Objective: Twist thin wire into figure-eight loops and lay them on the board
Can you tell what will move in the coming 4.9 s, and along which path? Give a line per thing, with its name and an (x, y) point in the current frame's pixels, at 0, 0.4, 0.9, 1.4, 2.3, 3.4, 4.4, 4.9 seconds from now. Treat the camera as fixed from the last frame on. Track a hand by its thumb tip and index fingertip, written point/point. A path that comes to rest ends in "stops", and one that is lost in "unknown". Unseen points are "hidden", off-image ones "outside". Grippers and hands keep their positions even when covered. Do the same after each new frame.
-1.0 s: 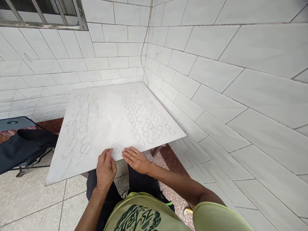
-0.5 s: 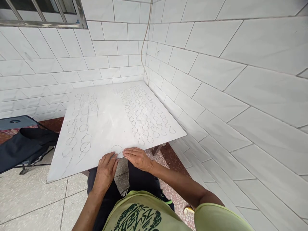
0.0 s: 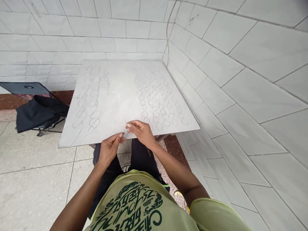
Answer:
thin metal wire loop: (125, 130) (122, 136) (121, 139) (123, 144) (126, 151) (122, 149) (118, 148) (118, 149)
left hand: (122, 137)/(125, 135) (119, 135)/(123, 134) (118, 137)/(121, 134) (121, 141)/(123, 139) (124, 151)/(128, 148) (120, 149)/(123, 146) (117, 147)/(118, 147) (116, 147)/(117, 148)
right hand: (127, 127)/(126, 128) (124, 135)/(124, 137) (123, 135)/(122, 138) (126, 137)/(128, 139) (124, 139)/(123, 141) (124, 146)/(122, 144) (120, 151)/(116, 144) (122, 150)/(117, 141)

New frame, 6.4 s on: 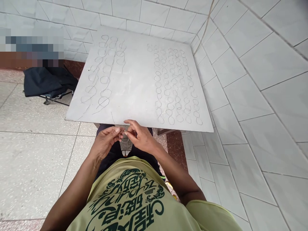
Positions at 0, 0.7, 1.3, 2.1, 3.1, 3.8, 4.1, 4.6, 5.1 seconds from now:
thin metal wire loop: (122, 133) (128, 140) (128, 139) (131, 148) (126, 133) (125, 130) (126, 130) (127, 128) (125, 130)
left hand: (119, 129)/(123, 129) (129, 140)/(128, 145) (132, 142)/(130, 147) (134, 140)/(132, 147) (128, 132)/(127, 138) (126, 133)/(125, 138) (126, 132)/(125, 138) (119, 127)/(126, 128) (121, 128)/(126, 135)
right hand: (126, 133)/(122, 124) (126, 132)/(126, 130) (126, 132)/(128, 129) (150, 111)/(136, 118) (128, 126)/(132, 134) (129, 125)/(125, 125) (129, 125)/(123, 123) (134, 123)/(130, 120) (130, 127)/(126, 125)

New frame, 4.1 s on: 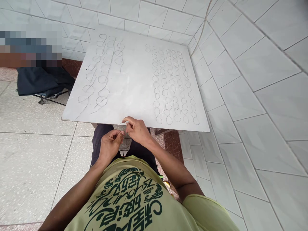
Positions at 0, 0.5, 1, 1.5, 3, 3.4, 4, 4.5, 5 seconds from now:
thin metal wire loop: (124, 130) (126, 128) (124, 130) (120, 131) (120, 126) (121, 126) (117, 125) (114, 131) (115, 132)
left hand: (124, 132)/(124, 138) (118, 127)/(124, 128) (120, 128)/(124, 135) (117, 129)/(117, 134) (114, 130)/(115, 128) (117, 132)/(119, 129) (120, 131)/(121, 130) (118, 134)/(118, 137) (118, 137)/(117, 138)
right hand: (127, 125)/(121, 124) (132, 123)/(128, 120) (129, 127)/(125, 125) (126, 132)/(125, 131) (128, 125)/(126, 124) (129, 124)/(127, 122) (124, 125)/(124, 124) (124, 130)/(122, 130) (125, 133)/(124, 133)

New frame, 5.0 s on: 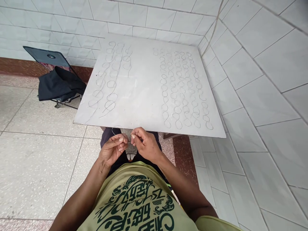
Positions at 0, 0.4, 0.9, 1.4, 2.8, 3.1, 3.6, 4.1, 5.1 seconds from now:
thin metal wire loop: (123, 136) (125, 135) (129, 133) (128, 134) (134, 137) (134, 136) (134, 133) (130, 133) (137, 121)
left hand: (125, 141)/(124, 142) (126, 140)/(125, 142) (125, 132)/(130, 134) (122, 128)/(125, 127) (129, 137)/(137, 134) (130, 137)/(137, 131) (125, 132)/(130, 128) (124, 132)/(128, 132) (129, 126)/(130, 129)
right hand: (133, 137)/(132, 137) (133, 137)/(132, 137) (136, 135)/(135, 134) (135, 136)/(133, 136) (134, 136)/(135, 142) (134, 136)/(135, 141) (141, 130)/(140, 135) (139, 130)/(137, 134) (145, 119)/(142, 124)

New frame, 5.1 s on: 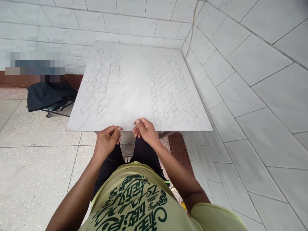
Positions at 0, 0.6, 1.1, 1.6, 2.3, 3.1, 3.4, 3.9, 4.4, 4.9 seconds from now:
thin metal wire loop: (127, 123) (131, 85) (140, 70) (142, 65) (142, 63) (142, 64) stops
left hand: (121, 128)/(123, 131) (134, 84)/(132, 86) (144, 66)/(141, 68) (143, 73)/(142, 68) (148, 66)/(144, 62) (148, 67)/(144, 64) (146, 67)/(142, 62) (108, 73)/(105, 68) (96, 117)/(97, 112) (101, 123)/(100, 114)
right hand: (136, 120)/(134, 125) (133, 121)/(132, 125) (134, 123)/(132, 126) (133, 124)/(132, 126) (134, 124)/(133, 127) (133, 124)/(132, 127) (133, 123)/(132, 126) (134, 123)/(131, 126) (134, 124)/(132, 127) (113, 105)/(116, 111)

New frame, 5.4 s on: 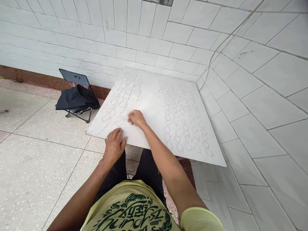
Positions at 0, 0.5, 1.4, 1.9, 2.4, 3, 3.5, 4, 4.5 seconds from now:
thin metal wire loop: (125, 120) (140, 118) (132, 133) (135, 140) (136, 140) (136, 139) (136, 143) (131, 152) (125, 159)
thin metal wire loop with a tail: (118, 124) (124, 128) stops
left hand: (126, 139)/(125, 131) (127, 136)/(124, 129) (131, 134)/(132, 134) (134, 137)/(134, 138) (137, 136)/(136, 136) (137, 136)/(136, 137) (139, 141)/(136, 143) (138, 151)/(134, 152) (132, 157)/(130, 158)
right hand: (129, 116)/(129, 117) (143, 117)/(142, 120) (139, 136)/(137, 138) (141, 137)/(139, 138) (140, 138)/(139, 141) (138, 140)/(138, 142) (146, 138)/(140, 140) (144, 145)/(139, 149) (151, 144)/(147, 151)

